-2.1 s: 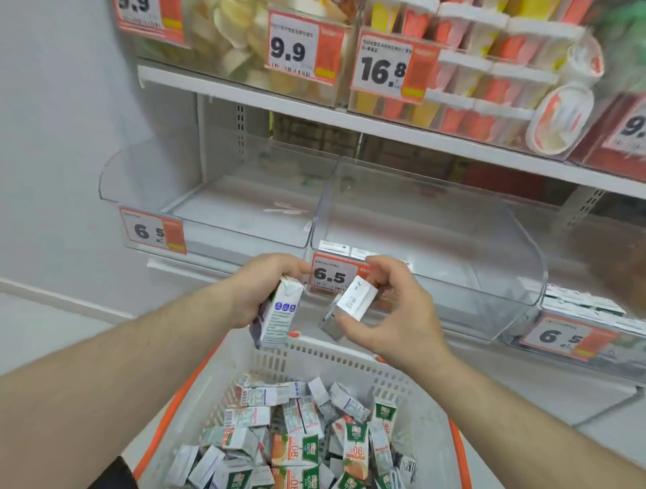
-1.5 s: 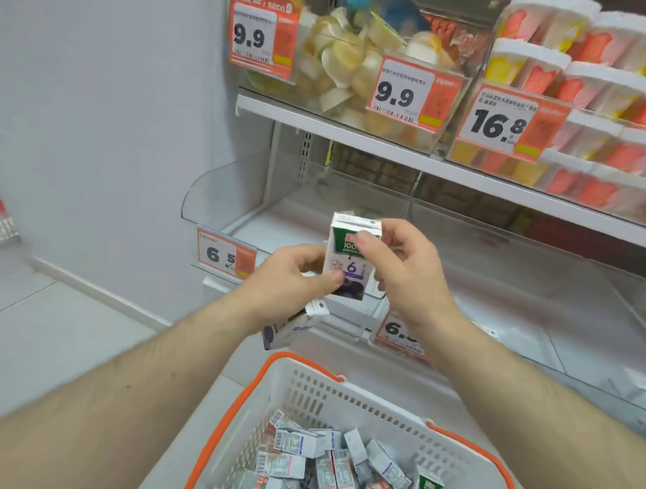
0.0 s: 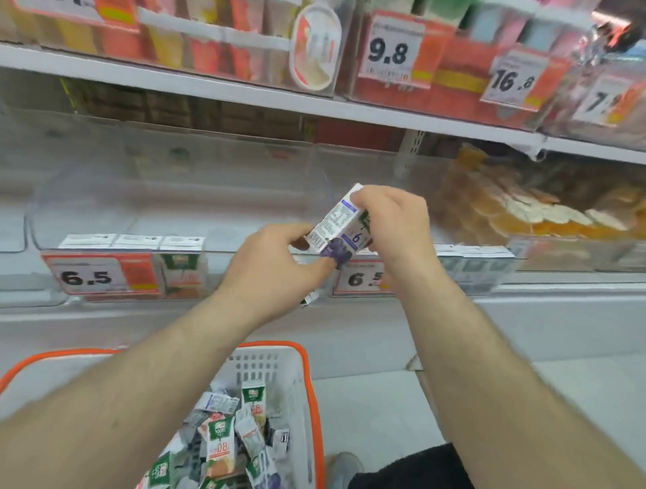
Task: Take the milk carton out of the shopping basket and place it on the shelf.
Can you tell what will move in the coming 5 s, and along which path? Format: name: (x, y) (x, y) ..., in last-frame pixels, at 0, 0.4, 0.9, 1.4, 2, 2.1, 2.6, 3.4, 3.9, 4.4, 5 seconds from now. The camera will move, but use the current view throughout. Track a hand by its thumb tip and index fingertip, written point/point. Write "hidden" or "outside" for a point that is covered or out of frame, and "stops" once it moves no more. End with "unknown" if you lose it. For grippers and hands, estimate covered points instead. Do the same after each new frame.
purple grape drink carton: (340, 228) (443, 207) (424, 237) hidden hidden hidden (428, 237) stops
purple grape drink carton: (311, 295) (319, 298) (329, 302) (339, 305) (378, 271) (386, 258) (469, 209) (461, 238) (460, 238) (455, 236) (467, 242)
left hand: (339, 252)/(334, 238) (353, 279)/(359, 236) (353, 280)/(358, 240) (334, 237)/(344, 246) (375, 295)/(368, 261) (377, 276)/(376, 250) (416, 265)/(412, 220) (433, 279)/(415, 234) (433, 278)/(416, 236) (433, 276)/(413, 234) (386, 282)/(385, 239)
right hand: (354, 199)/(351, 219) (452, 195)/(468, 179) (429, 231)/(422, 221) (419, 224)/(406, 211) (376, 273)/(372, 242) (376, 267)/(373, 234) (468, 198)/(470, 188) (424, 205)/(427, 233) (420, 201)/(428, 226) (411, 197)/(428, 227) (382, 245)/(388, 265)

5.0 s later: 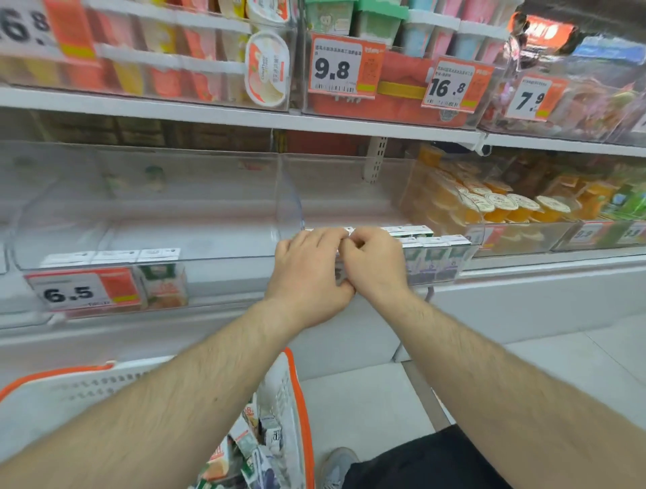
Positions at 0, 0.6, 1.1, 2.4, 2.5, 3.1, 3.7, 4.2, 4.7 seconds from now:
orange and green 08 drink carton: hidden outside outside (137, 329) (133, 314) (132, 272) (204, 267) (196, 276) hidden
orange and green 08 drink carton: hidden hidden outside (111, 346) (95, 366) (68, 365) (88, 361) (96, 343) (138, 308)
left hand: (351, 274)/(348, 235) (181, 442)/(188, 404) outside/(175, 473) (103, 316)/(99, 307) (111, 336)/(114, 315) (136, 291)/(129, 281) (133, 283)/(129, 246) (116, 259)/(131, 256) (82, 223)/(121, 239)
right hand: (347, 242)/(352, 258) (201, 427)/(203, 442) (206, 488)/(216, 488) (172, 327)/(144, 295) (168, 317)/(145, 276) (163, 244)/(150, 248) (197, 244)/(209, 256) (203, 254)/(193, 267) (98, 303)/(127, 292)

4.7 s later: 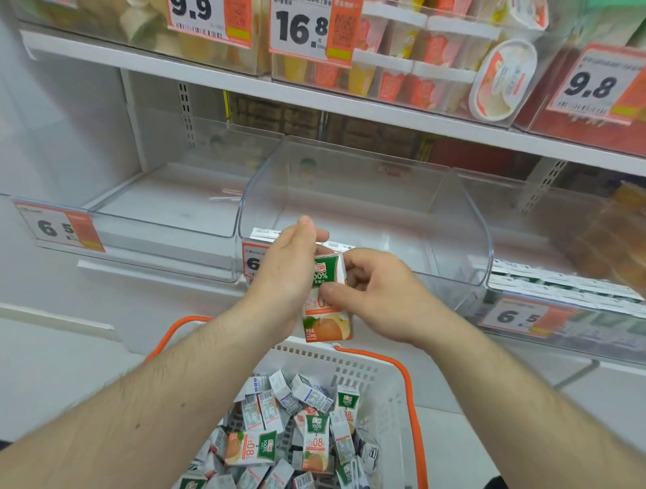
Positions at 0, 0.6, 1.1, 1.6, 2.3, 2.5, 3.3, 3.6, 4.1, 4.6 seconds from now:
orange and green 08 drink carton: (326, 298) (377, 257) (402, 275) (399, 286) stops
pink peach drink carton: outside outside outside outside outside outside (314, 407) (291, 352) (168, 266) (65, 182)
orange and green 08 drink carton: (250, 448) (250, 448) (250, 448) (250, 448) (250, 448) (258, 446) (270, 372) (235, 328) (130, 331) (59, 288)
left hand: (307, 211)/(331, 232) (364, 282)/(359, 229) (320, 299)/(338, 237) (322, 306)/(338, 238) (269, 437)/(283, 401) (254, 446)/(264, 414) (290, 361)/(271, 347) (272, 322)/(264, 297) (198, 294)/(210, 275) (114, 222)/(116, 212)
right hand: (314, 290)/(325, 282) (389, 244)/(384, 240) (395, 250)/(403, 249) (403, 245)/(408, 278) (327, 444)/(336, 454) outside (331, 391)/(330, 393) (319, 308)/(322, 326) (196, 250)/(247, 260) (119, 186)/(139, 185)

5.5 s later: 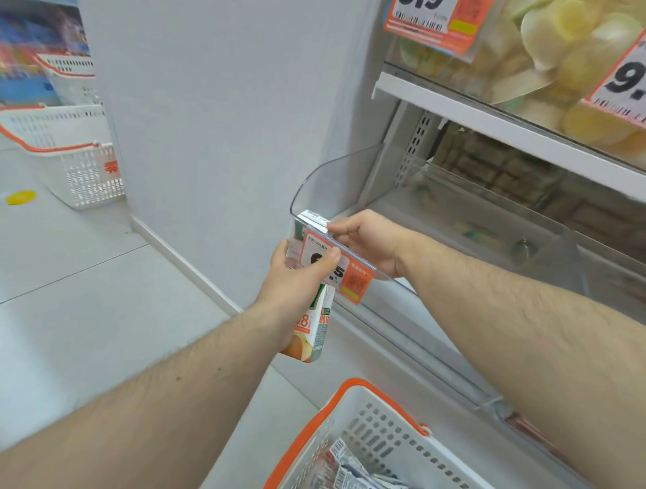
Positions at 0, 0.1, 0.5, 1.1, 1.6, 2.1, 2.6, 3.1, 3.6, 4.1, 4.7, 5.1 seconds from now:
orange and green 08 drink carton: (309, 325) (310, 325) (321, 345) (603, 481) outside outside (499, 470) outside outside outside outside outside
left hand: (337, 249)/(313, 251) (337, 249)/(317, 245) (322, 265)/(305, 293) (591, 336)/(608, 386) outside outside (527, 487)/(532, 457) outside outside outside outside outside
right hand: (327, 233)/(312, 247) (326, 232)/(311, 248) (331, 229)/(326, 246) (595, 472)/(612, 427) outside outside (513, 419)/(506, 448) (620, 469)/outside outside outside outside outside

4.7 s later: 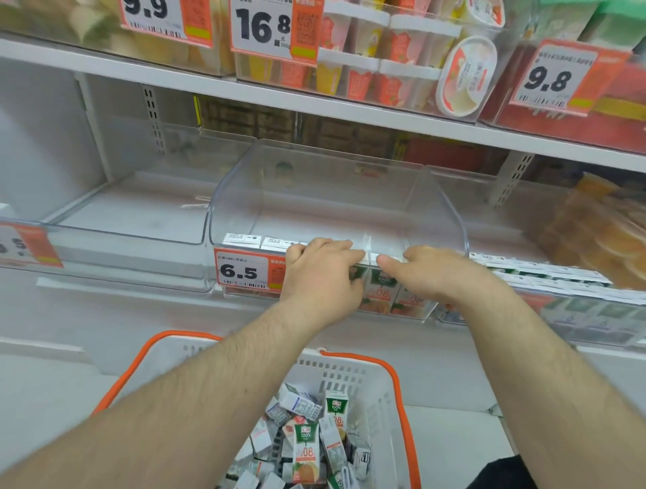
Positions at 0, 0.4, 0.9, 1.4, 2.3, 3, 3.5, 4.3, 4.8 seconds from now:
purple grape drink carton: hidden outside outside (342, 475) (389, 341) (604, 297) outside (616, 281) (626, 282)
orange and green 08 drink carton: (306, 452) (306, 452) (306, 452) (313, 439) (309, 370) (532, 311) hidden hidden hidden
left hand: (363, 272)/(368, 244) (298, 372)/(308, 348) (272, 432)/(278, 412) (329, 451)/(299, 420) (345, 313)/(344, 320) (580, 320)/(542, 313) (558, 321)/(571, 260) (548, 324)/(553, 275) (543, 318)/(543, 277)
right hand: (378, 252)/(405, 256) (305, 377)/(310, 354) (337, 450)/(345, 449) (329, 488)/(347, 457) (371, 333)/(363, 295) (581, 280)/(567, 273) outside (608, 265)/(627, 279) (543, 239)/(550, 256)

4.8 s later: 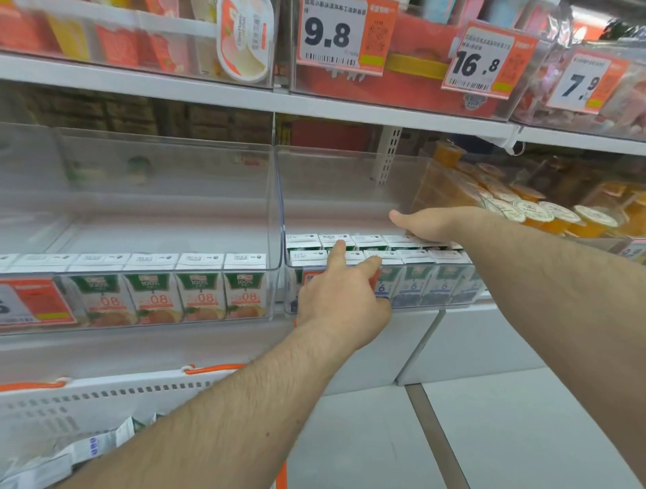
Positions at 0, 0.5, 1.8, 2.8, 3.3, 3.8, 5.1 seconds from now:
orange and green 08 drink carton: hidden hidden (24, 306) outside (9, 247) (1, 246) (1, 246)
small white drink carton: outside outside outside outside outside outside (41, 446)
left hand: (374, 296)/(378, 251) (379, 293)/(378, 250) (77, 355)/(81, 305) outside outside outside (41, 452)/(35, 444)
right hand: (387, 212)/(406, 227) (344, 213)/(365, 229) (27, 357)/(34, 277) outside/(28, 240) (23, 245)/(22, 269) (6, 195)/(18, 207) outside/(116, 462)

